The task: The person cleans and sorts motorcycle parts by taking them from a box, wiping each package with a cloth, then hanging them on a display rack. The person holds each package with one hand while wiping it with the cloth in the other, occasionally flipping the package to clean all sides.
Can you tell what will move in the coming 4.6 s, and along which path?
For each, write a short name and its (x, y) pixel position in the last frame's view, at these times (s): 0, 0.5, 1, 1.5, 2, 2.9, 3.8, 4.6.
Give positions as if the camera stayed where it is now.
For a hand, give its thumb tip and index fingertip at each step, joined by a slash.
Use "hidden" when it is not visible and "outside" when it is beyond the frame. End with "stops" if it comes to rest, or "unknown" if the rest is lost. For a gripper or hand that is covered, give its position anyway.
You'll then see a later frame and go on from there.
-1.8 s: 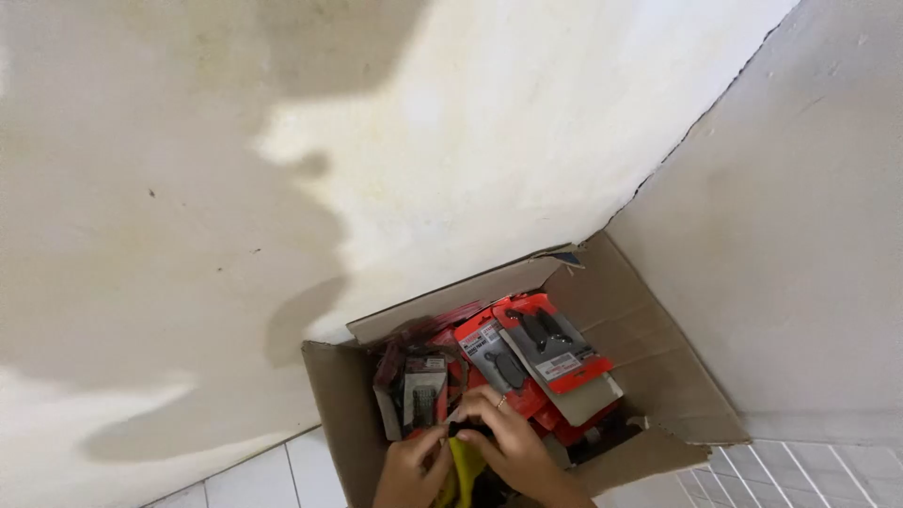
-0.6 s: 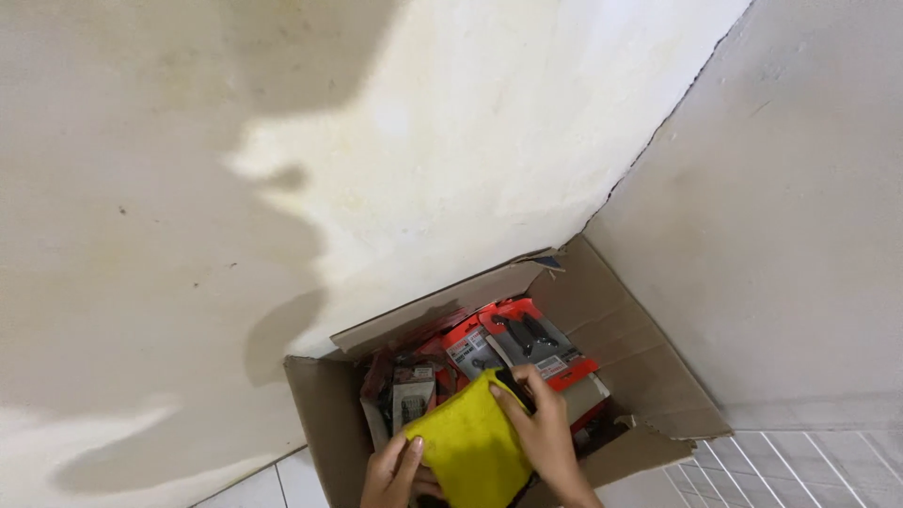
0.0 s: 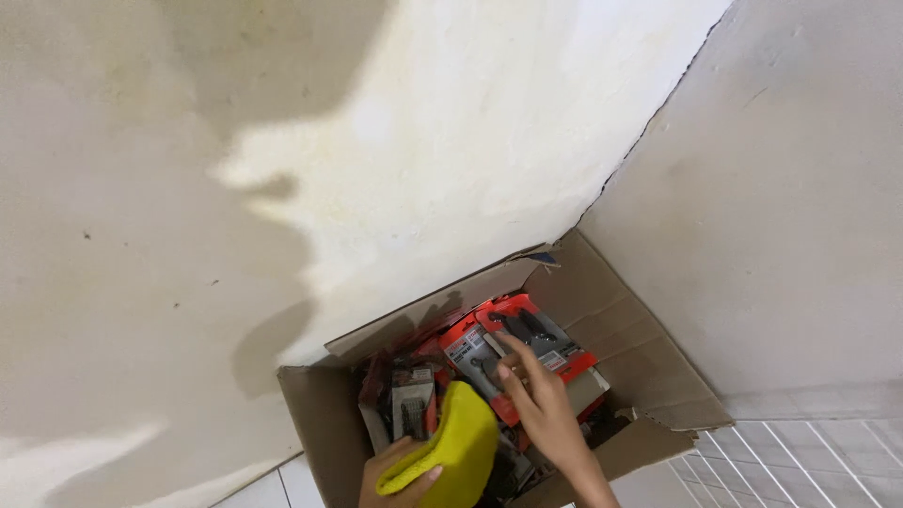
yellow and black cloth: (451, 452) (432, 451) (437, 454) (437, 464) (451, 478) outside outside (449, 478)
small red and clear blister pack of rollers: hidden hidden hidden hidden hidden hidden (449, 478) (403, 374)
left hand: (436, 464)/(437, 442) (422, 452)/(422, 422) (420, 457)/(429, 437) (414, 446)/(400, 406) (450, 463)/(465, 430) (425, 452)/(426, 413) (474, 473)/(487, 444) (397, 388)/(382, 387)
right hand: (502, 370)/(501, 336) (435, 497)/(433, 427) (435, 501)/(433, 445) (439, 497)/(434, 469) (474, 500)/(462, 467) outside outside (468, 502)/(462, 444)

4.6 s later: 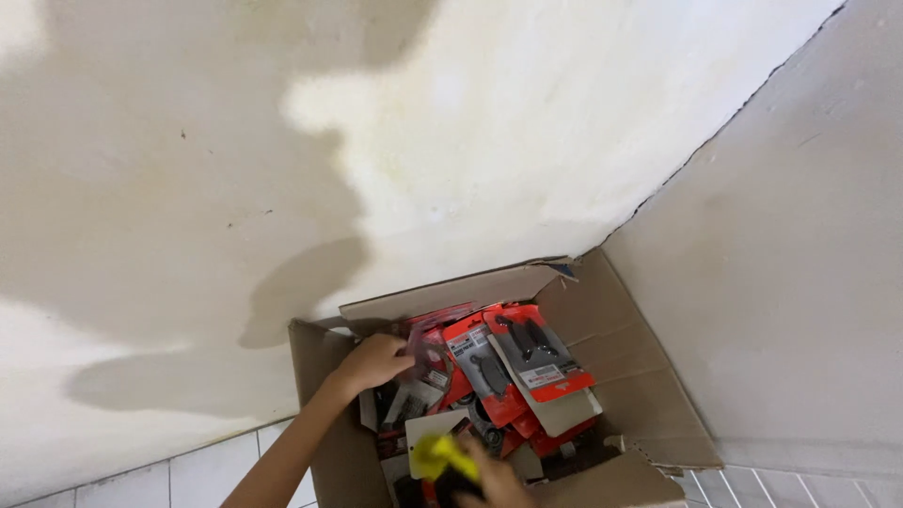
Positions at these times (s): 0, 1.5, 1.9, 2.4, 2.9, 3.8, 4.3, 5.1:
yellow and black cloth: (446, 464) (458, 418) (457, 425) (438, 496) (462, 400) (446, 414) (449, 448) (418, 457)
small red and clear blister pack of rollers: (415, 357) (423, 430) (424, 440) (434, 426) (430, 432) (413, 433) (397, 424) (434, 414)
left hand: (407, 369)/(392, 366) (380, 399)/(431, 389) (403, 402)/(439, 404) (400, 388)/(441, 390) (388, 405)/(428, 401) (362, 433)/(407, 379) (345, 431)/(394, 381) (378, 431)/(428, 383)
right hand: (461, 492)/(463, 434) (459, 445)/(468, 400) (459, 441)/(464, 403) outside/(443, 478) (456, 410)/(469, 370) (460, 441)/(464, 410) (459, 468)/(463, 427) (427, 470)/(418, 427)

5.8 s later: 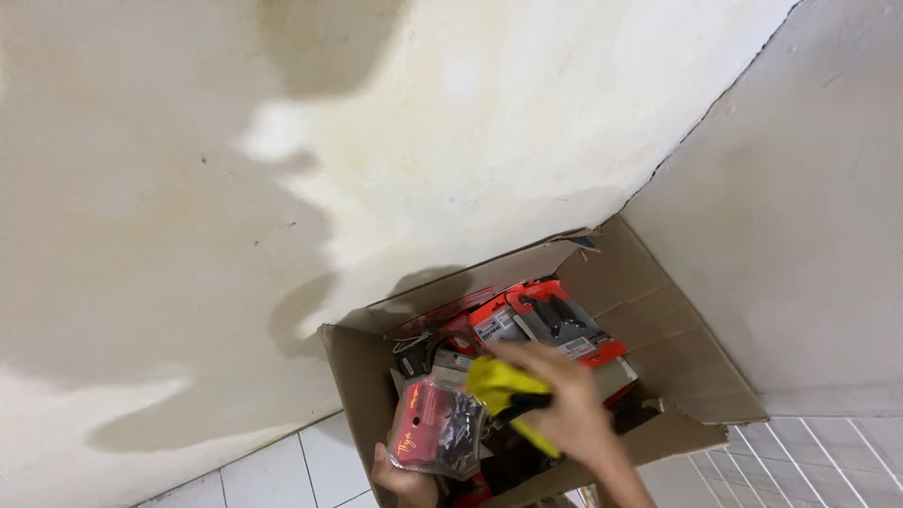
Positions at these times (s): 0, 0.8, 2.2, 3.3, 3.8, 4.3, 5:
yellow and black cloth: (508, 395) (475, 466) (506, 417) (498, 415) (502, 413) (496, 416) (494, 416)
small red and clear blister pack of rollers: (436, 429) (440, 418) (447, 407) (448, 421) (449, 422) (440, 406) (431, 403)
left hand: (381, 444)/(419, 387) (385, 425)/(428, 384) (406, 398)/(435, 395) (400, 398)/(438, 384) (408, 399)/(432, 385) (405, 409)/(418, 372) (396, 411)/(409, 372)
right hand: (513, 414)/(496, 354) (499, 473)/(470, 445) (522, 432)/(502, 393) (504, 428)/(496, 385) stops

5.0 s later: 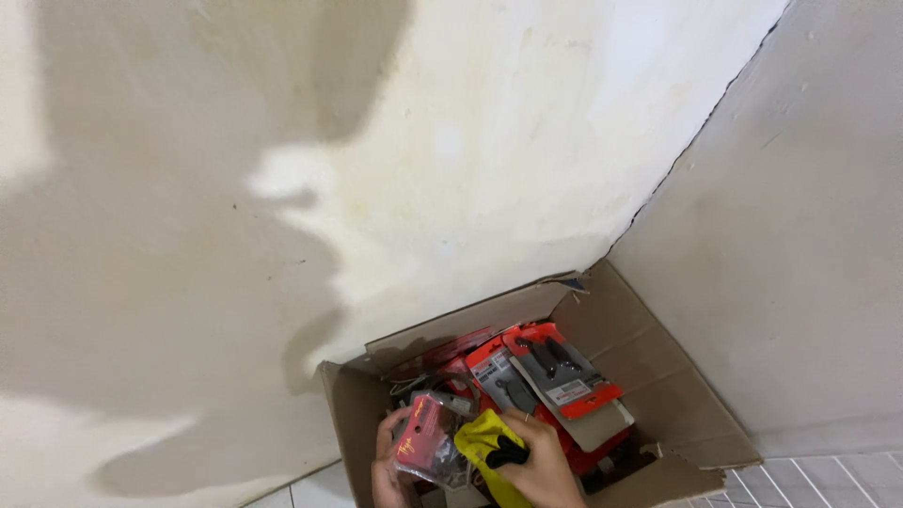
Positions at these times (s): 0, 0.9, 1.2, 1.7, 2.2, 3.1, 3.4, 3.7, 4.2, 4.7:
yellow and black cloth: (491, 452) (485, 452) (457, 461) (446, 483) (488, 443) (455, 469) (460, 473) (478, 440) (467, 428) (467, 475)
small red and clear blister pack of rollers: (430, 442) (453, 467) (437, 437) (455, 438) (437, 446) (451, 429) (453, 427) (453, 434) (440, 457) (422, 452)
left hand: (396, 450)/(409, 411) (438, 451)/(453, 425) (407, 434)/(433, 407) (423, 433)/(438, 417) (407, 437)/(420, 423) (407, 433)/(426, 413) (408, 437)/(433, 418) (442, 448)/(443, 426) (425, 461)/(436, 421) (401, 437)/(374, 409)
right hand: (501, 466)/(492, 424) (494, 472)/(485, 420) (467, 476)/(450, 437) (457, 505)/(454, 466) (500, 464)/(484, 419) (460, 488)/(450, 447) (469, 491)/(456, 447) (491, 466)/(484, 422) (476, 445)/(468, 407) (479, 489)/(466, 452)

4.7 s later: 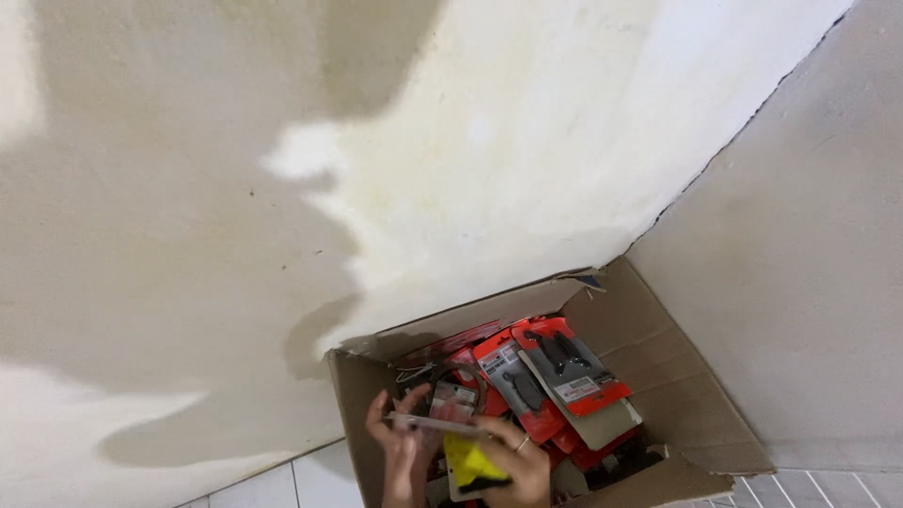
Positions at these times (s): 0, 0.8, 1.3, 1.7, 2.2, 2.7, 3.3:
yellow and black cloth: (474, 463) (463, 458) (445, 484) (450, 451) (462, 443) (468, 444) (457, 437)
small red and clear blister pack of rollers: (429, 436) (403, 453) (433, 435) (430, 463) (437, 465) (422, 461) (420, 458)
left hand: (408, 420)/(382, 391) (386, 393)/(421, 398) (382, 413)/(442, 374) (397, 440)/(431, 382) (417, 446)/(435, 386) (383, 444)/(411, 388) (385, 436)/(415, 384)
right hand: (486, 477)/(474, 441) (460, 475)/(456, 424) (435, 483)/(442, 480) (437, 454)/(437, 421) (456, 441)/(460, 409) (461, 441)/(468, 398) (478, 465)/(452, 421)

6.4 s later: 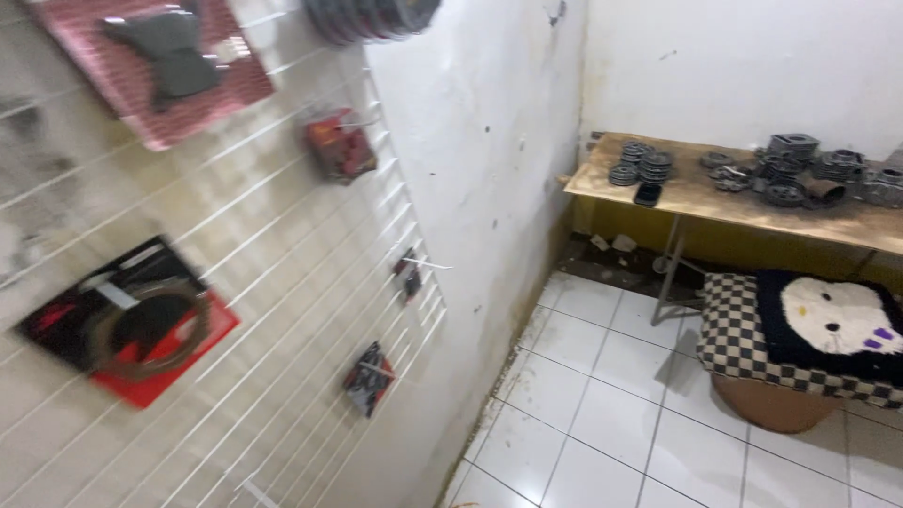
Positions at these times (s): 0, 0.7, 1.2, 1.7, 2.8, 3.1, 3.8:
small red and clear blister pack of rollers: hidden hidden (427, 294) (367, 211) (334, 168) (334, 168) hidden

